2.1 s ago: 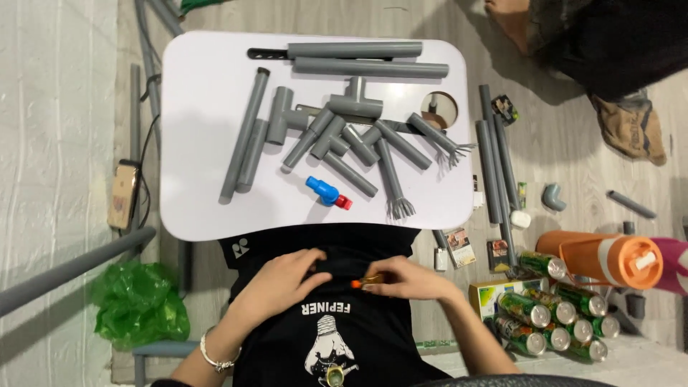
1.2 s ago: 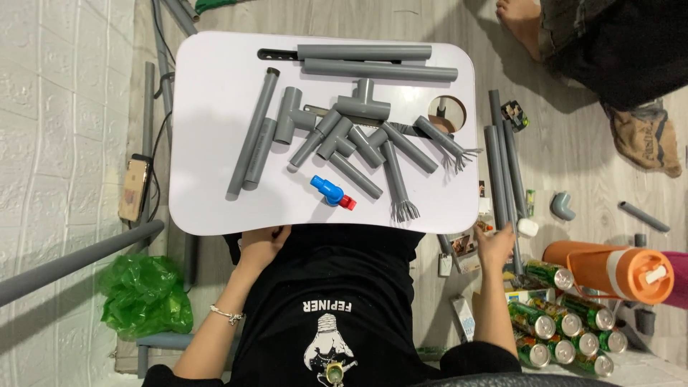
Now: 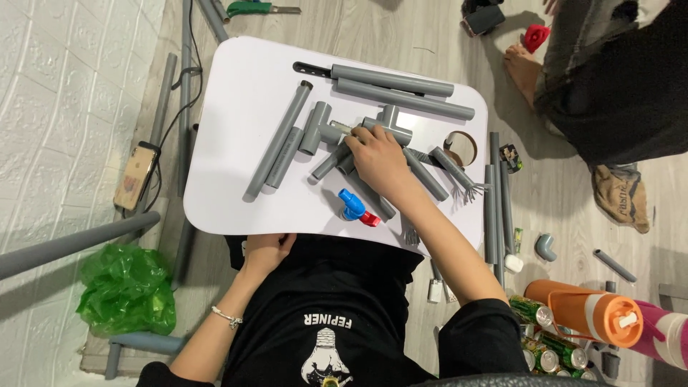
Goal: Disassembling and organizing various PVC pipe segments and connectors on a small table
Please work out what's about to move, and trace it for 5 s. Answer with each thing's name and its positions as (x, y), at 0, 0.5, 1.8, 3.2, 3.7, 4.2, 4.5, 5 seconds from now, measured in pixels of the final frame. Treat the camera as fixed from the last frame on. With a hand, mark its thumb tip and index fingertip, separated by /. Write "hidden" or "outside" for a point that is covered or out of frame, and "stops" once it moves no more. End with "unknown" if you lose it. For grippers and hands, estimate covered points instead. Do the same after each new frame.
gray PVC tee connector: (388, 127) (386, 130) (371, 129) (363, 160) (366, 185) (368, 203) (356, 199) (373, 208)
short gray PVC pipe: (332, 160) (326, 165) (369, 102) (413, 126) (488, 146) (457, 183) (443, 191) (395, 215)
left hand: (294, 232)/(284, 243) (292, 233)/(284, 241) (287, 233)/(281, 239) (338, 210)/(319, 159) (373, 203)/(376, 160) (387, 222)/(388, 178) (375, 217)/(378, 179) (366, 199)/(384, 188)
right hand: (359, 152)/(348, 140) (353, 162)/(351, 146) (373, 126)/(365, 112) (386, 157)/(391, 128) (493, 162)/(430, 160) (389, 193)/(393, 182) (450, 255)/(435, 137) (381, 229)/(398, 220)

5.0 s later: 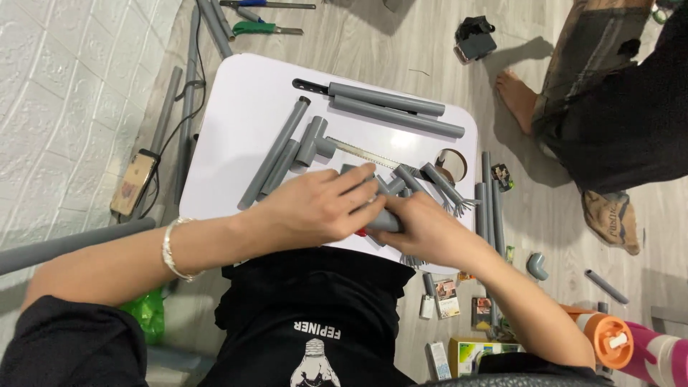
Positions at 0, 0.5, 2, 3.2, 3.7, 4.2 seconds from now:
gray PVC tee connector: (371, 213) (356, 212) (391, 144) (406, 112) (398, 141) (418, 140)
short gray PVC pipe: (391, 223) (379, 218) (430, 162) (424, 144) (415, 173) (426, 175)
long gray pipe with black tip: (274, 153) (274, 153) (274, 153) (280, 144) (276, 134) (279, 140)
left hand: (364, 204)/(381, 193) (358, 234)/(337, 213) (315, 157)/(314, 116) (269, 165)/(267, 156) (267, 161)/(257, 155) (269, 164)/(256, 153)
right hand: (377, 235)/(394, 227) (386, 219)/(389, 217) (424, 182)/(429, 166) (418, 155)/(422, 159) (410, 183)/(410, 182) (420, 182)/(419, 180)

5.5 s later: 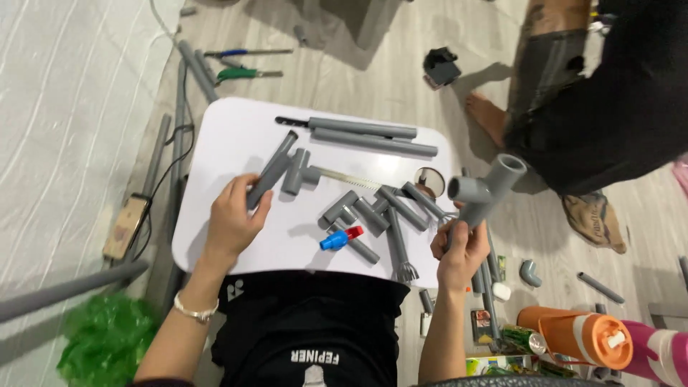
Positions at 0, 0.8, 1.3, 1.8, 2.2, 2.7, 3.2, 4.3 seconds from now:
gray PVC tee connector: (489, 185) (416, 185) (406, 224) (386, 311) (480, 242) (462, 219) (463, 212) (456, 180)
gray PVC tee connector: (299, 172) (299, 172) (299, 172) (299, 172) (299, 174) (309, 169) (330, 173) (304, 162)
short gray PVC pipe: (469, 218) (418, 223) (405, 268) (422, 281) (434, 291) (436, 272) (430, 263) (411, 218)
short gray PVC pipe: (268, 181) (339, 204) (337, 232) (342, 307) (413, 224) (400, 203) (390, 198) (380, 180)
left hand: (271, 193)/(261, 183) (329, 217)/(337, 189) (333, 247)/(346, 217) (352, 317)/(335, 293) (307, 190)/(300, 166) (302, 180)/(302, 153) (324, 193)/(321, 143) (341, 183)/(327, 165)
right hand: (465, 221)/(455, 207) (409, 226)/(404, 225) (401, 264)/(392, 224) (368, 333)/(367, 297) (474, 243)/(454, 230) (456, 222)/(443, 207) (456, 216)/(440, 198) (440, 176)/(417, 168)

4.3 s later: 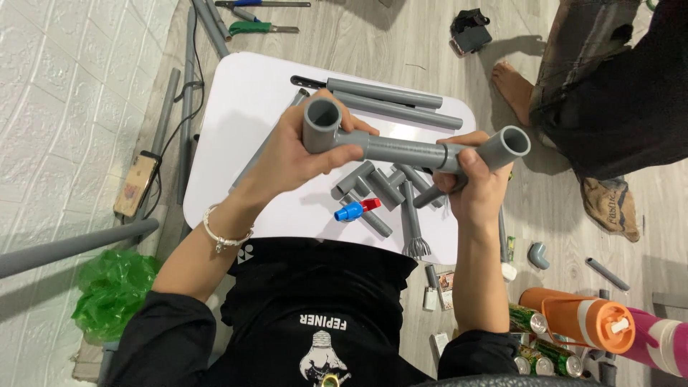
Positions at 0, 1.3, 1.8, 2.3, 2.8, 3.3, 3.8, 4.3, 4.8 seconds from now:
gray PVC tee connector: (486, 156) (249, 128) (254, 308) (355, 166) (382, 122) (394, 123) (386, 121) (382, 125) (385, 117)
gray PVC tee connector: (326, 126) (283, 147) (271, 121) (252, 73) (280, 113) (308, 103) (313, 104) (315, 108) (316, 97)
short gray PVC pipe: (432, 195) (397, 159) (446, 94) (403, 140) (401, 135) hidden hidden hidden hidden
short gray PVC pipe: (403, 152) hidden (259, 216) (300, 129) (330, 124) (349, 119) (346, 113) stops
left hand: (362, 152)/(348, 131) (341, 154)/(362, 125) (299, 131)/(295, 122) (289, 80)/(262, 74) (312, 105)/(289, 107) (333, 103)/(315, 83) (327, 91)/(313, 103) (324, 91)/(313, 105) (331, 93)/(325, 87)
right hand: (469, 150)/(443, 140) (380, 174)/(381, 158) (445, 83)/(450, 88) (407, 151)/(409, 135) (407, 149)/(410, 131) (392, 134)/(397, 112) (390, 138)/(399, 114) (386, 140)/(395, 117) (384, 142)/(392, 106)

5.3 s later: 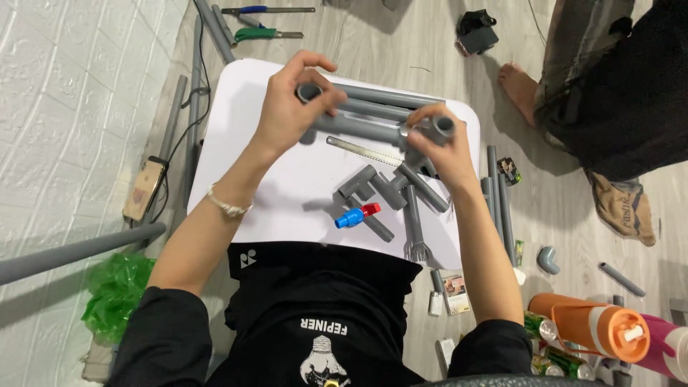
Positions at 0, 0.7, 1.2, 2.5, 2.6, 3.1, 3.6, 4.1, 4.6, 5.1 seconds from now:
gray PVC tee connector: (428, 133) (456, 259) (437, 241) (343, 147) (343, 148) (344, 147) (341, 153) (343, 147) (339, 149) (338, 153)
gray PVC tee connector: (311, 105) (302, 254) (294, 210) (275, 202) (275, 203) (279, 203) (282, 204) (276, 203) (268, 201) (270, 206)
short gray PVC pipe: (363, 129) (376, 257) (364, 232) (310, 176) (310, 178) (312, 177) (314, 178) (312, 177) stops
gray pipe with splayed fringed end: (454, 180) (454, 180) (454, 180) (454, 180) (457, 177) (379, 137) (336, 127) (351, 130) stops
left hand: (342, 99)/(333, 73) (327, 275)/(354, 253) (320, 226)/(344, 214) (298, 206)/(298, 183) (298, 206)/(298, 184) (301, 206)/(301, 185) (302, 207)/(301, 185) (299, 210)/(299, 183) (294, 206)/(293, 187) (295, 205)/(294, 186)
right hand: (411, 136)/(416, 124) (427, 265)/(431, 253) (495, 269)/(437, 169) (453, 202)/(477, 176) (466, 200)/(485, 178) (418, 151)/(419, 119) (332, 144)/(329, 100) (460, 96)/(433, 77) (449, 196)/(456, 173) (413, 228)/(427, 191)

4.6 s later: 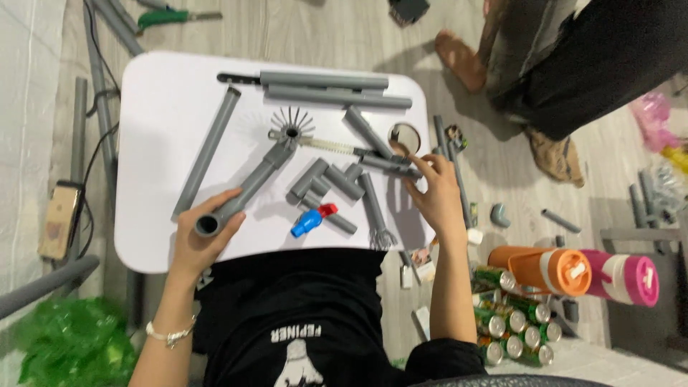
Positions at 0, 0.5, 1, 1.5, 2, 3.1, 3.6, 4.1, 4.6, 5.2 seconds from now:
gray PVC tee connector: (284, 148) (284, 153) (281, 159) (317, 181) (324, 194) (304, 176) (314, 182) (312, 185) (283, 156) (200, 83)
gray PVC tee connector: (213, 220) (216, 225) (206, 233) (192, 259) (218, 290) (232, 298) (219, 303) (212, 291) (206, 252) (169, 203)
short gray PVC pipe: (253, 183) (254, 186) (248, 194) (264, 217) (277, 234) (267, 229) (270, 229) (268, 227) (249, 198) (188, 141)
gray pipe with splayed fringed end: (291, 131) (293, 136) (286, 139) (327, 164) (348, 206) (330, 192) (342, 191) (338, 187) (298, 144) (196, 55)
left hand: (244, 220)/(240, 198) (245, 219)/(241, 197) (238, 221)/(239, 205) (233, 251)/(242, 230) (252, 277)/(257, 257) (251, 269)/(259, 256) (248, 275)/(250, 259) (246, 267)/(245, 252) (235, 233)/(229, 220) (207, 188)/(184, 167)
right hand: (407, 182)/(411, 158) (376, 219)/(384, 179) (382, 210)/(385, 192) (379, 210)/(407, 165) (327, 221)/(370, 144) (334, 204)/(351, 147) (348, 192)/(342, 193) (344, 194)/(338, 190) (408, 253)/(415, 237) outside/(330, 386)

